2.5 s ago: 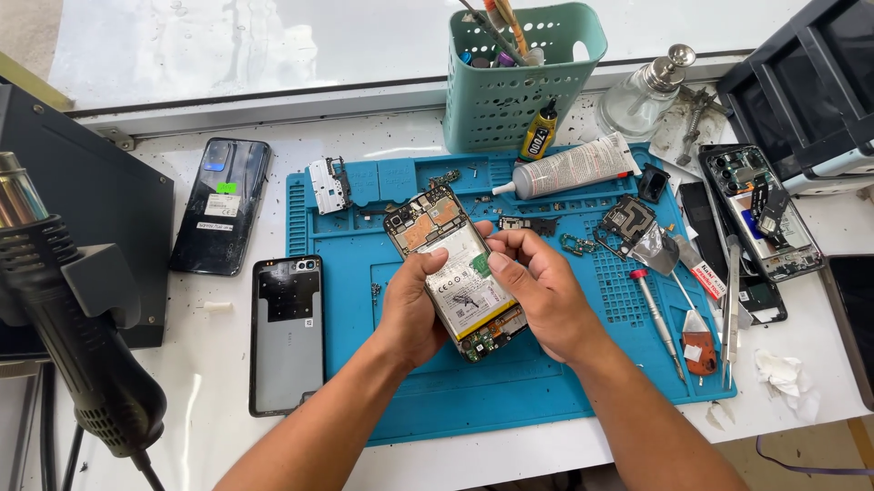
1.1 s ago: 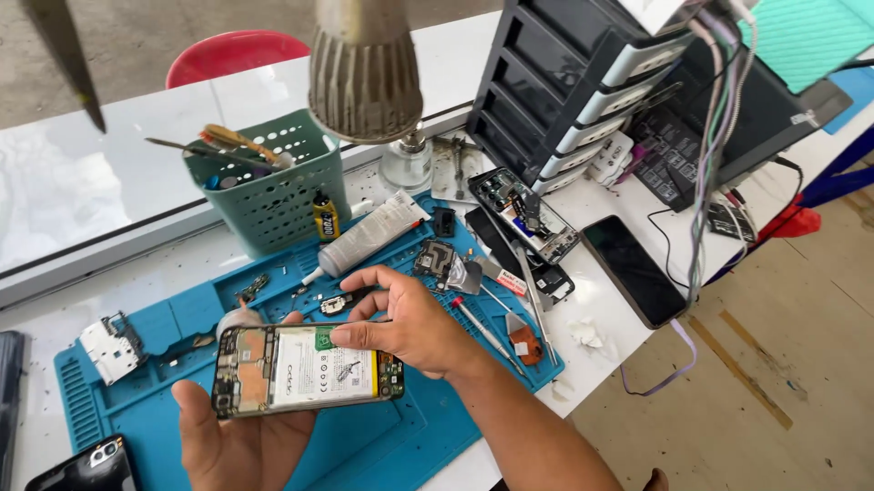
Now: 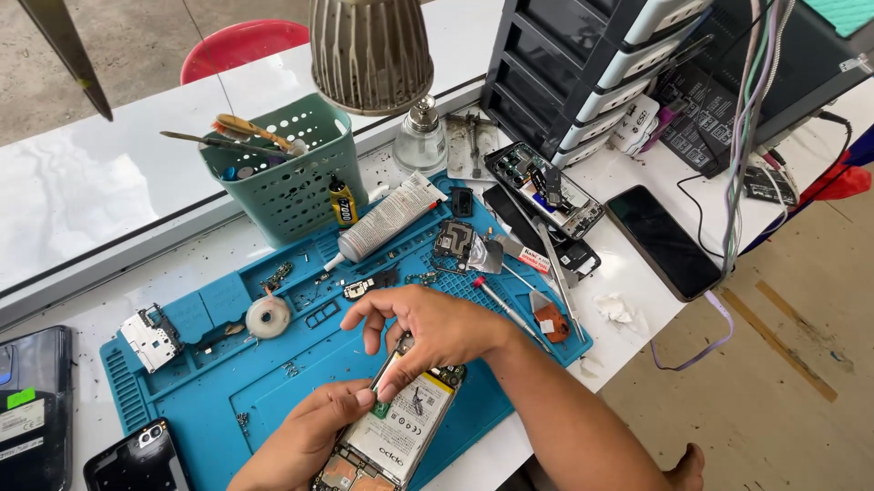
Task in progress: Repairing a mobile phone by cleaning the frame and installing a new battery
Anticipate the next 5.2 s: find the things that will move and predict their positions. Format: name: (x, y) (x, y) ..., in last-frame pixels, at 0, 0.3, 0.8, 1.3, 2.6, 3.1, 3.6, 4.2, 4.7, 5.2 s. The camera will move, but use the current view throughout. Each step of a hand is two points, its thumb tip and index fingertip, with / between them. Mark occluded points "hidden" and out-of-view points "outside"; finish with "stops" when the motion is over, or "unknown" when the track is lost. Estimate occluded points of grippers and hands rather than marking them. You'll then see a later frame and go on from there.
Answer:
opened phone with exposed battery: (392, 428) (393, 424) (373, 377) (367, 363) (370, 366) (365, 365) (366, 365) (371, 367) (372, 366) (363, 365)
left hand: (377, 388)/(400, 398) (382, 384)/(408, 398) (345, 361)/(378, 352) (334, 356)/(354, 331) (337, 360)/(356, 334) (330, 360)/(351, 333) (333, 359)/(354, 334) (341, 360)/(355, 335) (349, 356)/(375, 332) (344, 358)/(368, 335)
right hand: (386, 399)/(344, 332) (367, 358)/(351, 314) (398, 258)/(390, 261) (706, 211)/(719, 208) (669, 101)/(665, 101) (678, 103)/(679, 106) (686, 114)/(682, 122) (712, 139)/(707, 132) (683, 151)/(681, 152) (357, 270)/(348, 248)

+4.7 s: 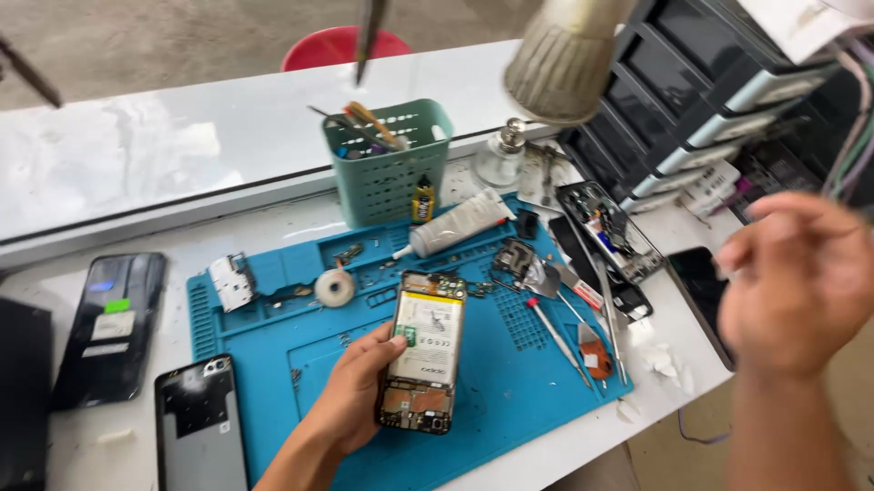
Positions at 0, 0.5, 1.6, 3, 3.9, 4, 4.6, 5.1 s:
opened phone with exposed battery: (423, 352) (418, 347) (409, 346) (420, 357) (423, 370) stops
left hand: (407, 336)/(430, 321) (404, 336)/(427, 322) (414, 343)/(424, 338) (425, 354)/(437, 356) (423, 368)/(433, 371) stops
right hand: (776, 214)/(772, 214) (441, 257)/(436, 235) (419, 330)/(414, 303) (421, 341)/(422, 322) (421, 348)/(439, 329) stops

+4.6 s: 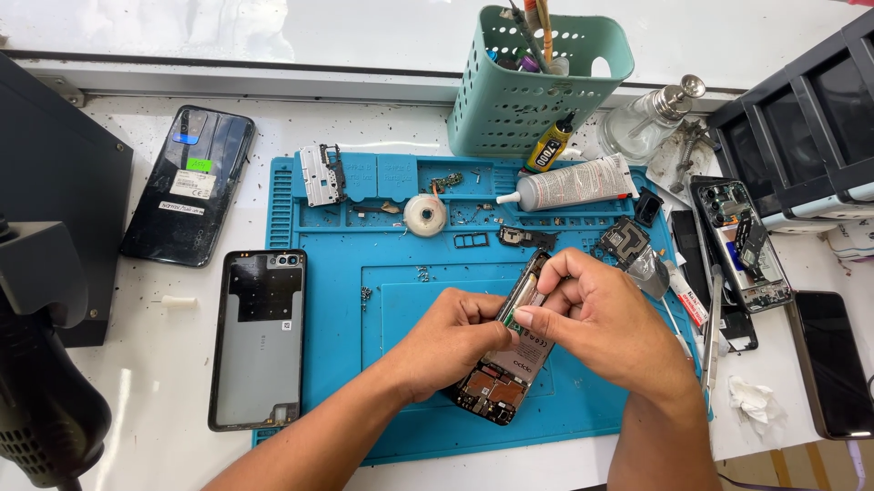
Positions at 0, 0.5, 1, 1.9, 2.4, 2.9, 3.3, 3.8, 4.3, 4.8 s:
left hand: (515, 338)/(521, 344) (511, 333)/(524, 339) (512, 327)/(536, 327) (512, 334)/(524, 342) (518, 333)/(533, 341) (517, 303)/(522, 329) (507, 287)/(530, 310) (529, 315)/(534, 324) (513, 301)/(529, 317) (534, 306)/(535, 330)
right hand: (518, 313)/(541, 305) (520, 311)/(540, 297) (538, 310)/(556, 296) (511, 312)/(534, 299) (512, 310)/(548, 304) (501, 301)/(562, 305) (543, 263)/(575, 287) (596, 241)/(611, 262) (602, 230)/(612, 239) (543, 274)/(532, 260)

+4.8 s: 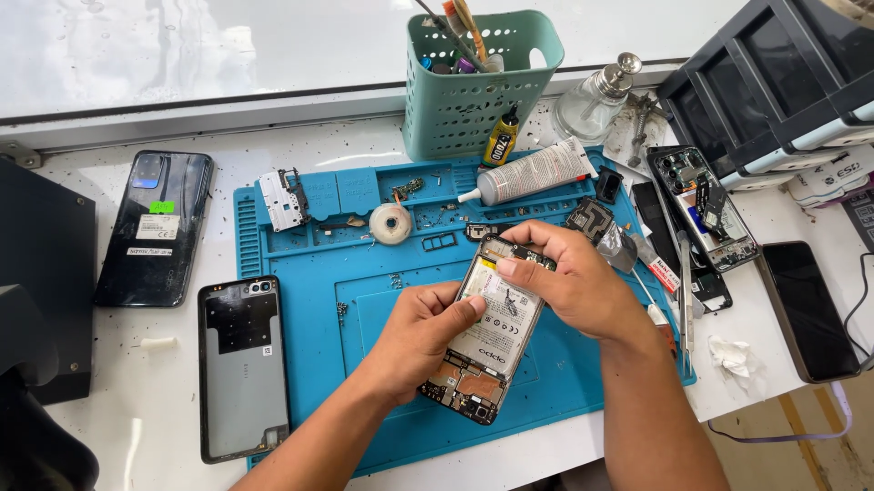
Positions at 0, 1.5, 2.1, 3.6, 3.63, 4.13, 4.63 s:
opened phone with exposed battery: (488, 330) (480, 241) (469, 289) (532, 375) (532, 374) (521, 343) (479, 299)
left hand: (492, 297)/(497, 320) (365, 243)/(467, 245) (433, 263)/(453, 275) (511, 417)/(523, 316) (510, 415)/(522, 316) (524, 388)/(513, 297) (498, 349)/(460, 255)
right hand: (501, 264)/(492, 253) (536, 236)/(545, 197) (508, 329)/(489, 256) (542, 419)/(538, 330) (542, 418)/(539, 330) (662, 429)/(670, 395) outside

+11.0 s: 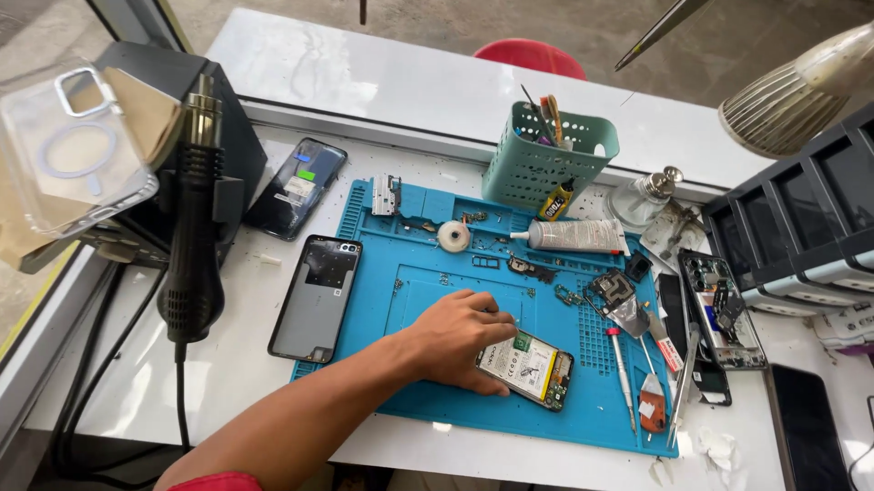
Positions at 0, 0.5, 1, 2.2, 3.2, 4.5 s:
green-handled soldering iron: hidden hidden (710, 460) hidden (655, 448) (635, 431)
left hand: (508, 395)/(514, 337) (503, 391)/(523, 333) (484, 400)/(518, 340) (499, 382)/(511, 350) (500, 407)/(524, 352) (500, 407)/(522, 359)

